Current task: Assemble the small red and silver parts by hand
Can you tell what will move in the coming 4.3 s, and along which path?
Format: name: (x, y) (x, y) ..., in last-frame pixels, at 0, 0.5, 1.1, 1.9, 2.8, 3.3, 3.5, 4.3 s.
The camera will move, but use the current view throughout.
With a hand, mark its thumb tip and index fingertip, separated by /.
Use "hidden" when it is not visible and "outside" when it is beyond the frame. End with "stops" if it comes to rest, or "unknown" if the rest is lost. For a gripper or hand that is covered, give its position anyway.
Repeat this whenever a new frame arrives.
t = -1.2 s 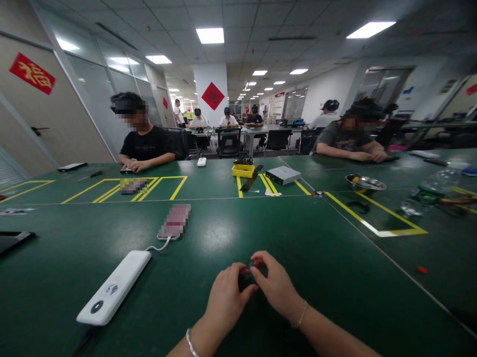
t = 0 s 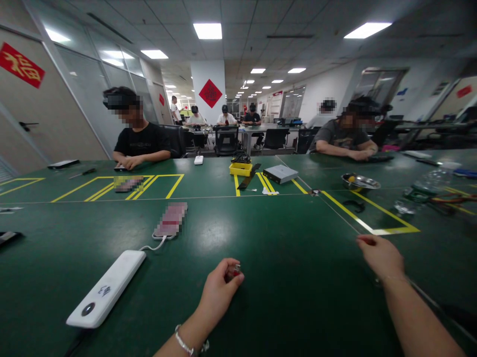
small red cap: (359, 238) (248, 264) (246, 272) (251, 268) (242, 272) (240, 272) (254, 265) hidden
left hand: (242, 276)/(240, 267) (235, 266)/(241, 263) (239, 274)/(239, 265) (238, 276)/(239, 266) (239, 275)/(238, 276) (237, 275)/(237, 276) (239, 280)/(239, 268) (226, 272)/(230, 268)
right hand: (357, 241)/(357, 241) (252, 264)/(249, 261) (249, 277)/(246, 272) (252, 264)/(251, 265) (244, 273)/(237, 266) (239, 275)/(235, 267) (254, 259)/(249, 258) (389, 259)/(386, 254)

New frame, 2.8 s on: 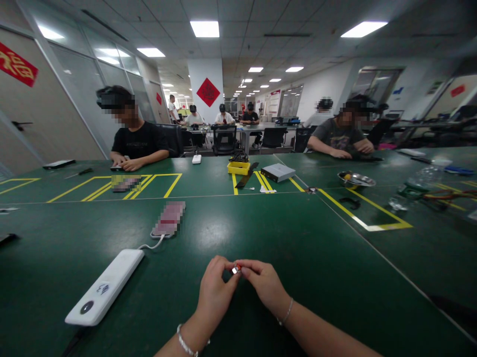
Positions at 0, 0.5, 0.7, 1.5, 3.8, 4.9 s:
small red cap: (238, 267) (237, 267) (250, 261) hidden hidden hidden
left hand: (237, 272)/(235, 272) (234, 272)/(234, 273) (237, 277)/(236, 265) (224, 270)/(228, 266) (234, 282)/(239, 263) (232, 264)/(231, 261)
right hand: (241, 269)/(234, 263) (236, 272)/(232, 264) (251, 255)/(247, 256) (383, 255)/(380, 250) (378, 244)/(374, 241) (370, 248)/(369, 243)

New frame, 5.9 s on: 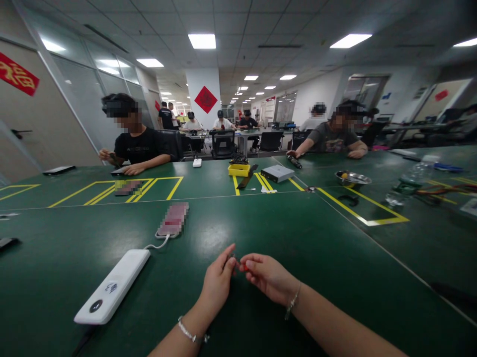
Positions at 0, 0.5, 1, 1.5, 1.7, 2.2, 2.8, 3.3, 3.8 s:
small silver and dark metal part: (238, 262) (236, 257) (225, 261) (235, 259) (236, 260) (237, 262) (234, 261) hidden hidden
small red cap: (243, 263) (246, 259) (239, 248) (243, 254) (243, 257) (241, 255) (238, 256) (259, 242) hidden
left hand: (233, 259)/(235, 247) (234, 260)/(238, 252) (235, 259)/(236, 253) (234, 264)/(235, 258) (235, 265)/(237, 259) (237, 266)/(237, 262) (234, 265)/(234, 263) (241, 270)/(239, 254) (233, 265)/(235, 257)
right hand: (244, 265)/(243, 265) (247, 261)/(246, 256) (239, 249)/(243, 246) (243, 260)/(244, 255) (242, 263)/(244, 260) (244, 257)/(244, 254) (246, 266)/(234, 256) (263, 234)/(263, 233) unknown

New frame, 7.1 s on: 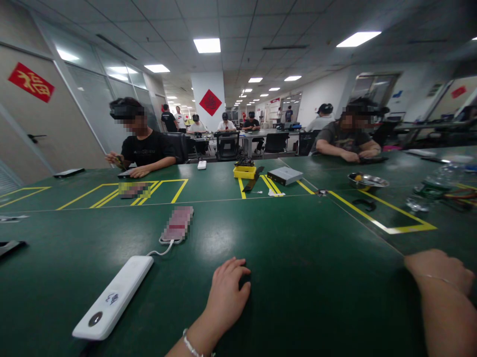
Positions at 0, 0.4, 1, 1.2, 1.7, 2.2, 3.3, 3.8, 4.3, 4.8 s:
small silver and dark metal part: hidden hidden hidden hidden (239, 268) (243, 271) (245, 275) stops
small red cap: hidden hidden (422, 263) (422, 263) (350, 256) (277, 249) (260, 268) (258, 270) (252, 275) (249, 272)
left hand: (245, 285)/(251, 274) (245, 284)/(252, 274) (253, 271)/(255, 268) (243, 263)/(246, 266) (237, 262)/(242, 254) (247, 270)/(244, 261) (243, 266)/(247, 268) (248, 279)/(249, 268) (249, 277)/(249, 274) (248, 276)/(248, 280)

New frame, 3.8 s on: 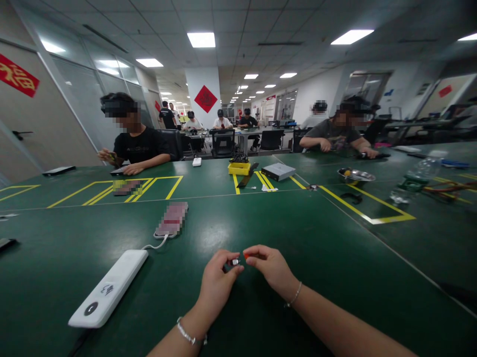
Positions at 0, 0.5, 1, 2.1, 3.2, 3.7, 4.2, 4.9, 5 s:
small silver and dark metal part: (235, 262) (235, 264) (234, 263) hidden (416, 259) hidden hidden (248, 266) (247, 267)
small red cap: (246, 255) (240, 260) (237, 258) hidden (405, 251) stops
left hand: (240, 267)/(241, 258) (241, 266)/(241, 263) (240, 264)/(240, 269) (230, 257)/(228, 250) (241, 274)/(243, 259) (240, 274)/(243, 261) (239, 274)/(243, 262) (249, 272)/(254, 261) (249, 272)/(254, 262)
right hand: (247, 260)/(245, 255) (245, 265)/(234, 258) (242, 275)/(233, 258) (400, 250)/(403, 254) (270, 257)/(263, 239) (401, 249)/(405, 247) unknown

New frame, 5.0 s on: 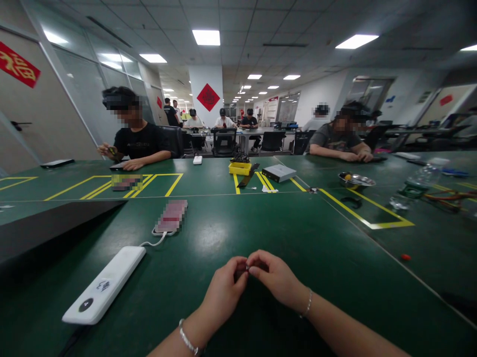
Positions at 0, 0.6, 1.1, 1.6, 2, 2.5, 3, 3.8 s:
small silver and dark metal part: (247, 268) (242, 263) (241, 263) (242, 263) (239, 261) (240, 263) stops
small red cap: (405, 257) (405, 257) (338, 242) (287, 230) (253, 271) (255, 271) (254, 269) (245, 263)
left hand: (247, 273)/(253, 263) (242, 268)/(242, 267) (240, 266)/(239, 265) (240, 261)/(241, 265) (238, 263)/(237, 260) (238, 266)/(240, 259) (243, 272)/(245, 265) (243, 270)/(244, 267)
right hand: (252, 270)/(249, 267) (318, 229)/(319, 220) (381, 250)/(379, 255) (291, 230)/(290, 227) (261, 277)/(255, 266) (256, 272)/(251, 265) (255, 261)/(253, 266) (248, 273)/(243, 256)

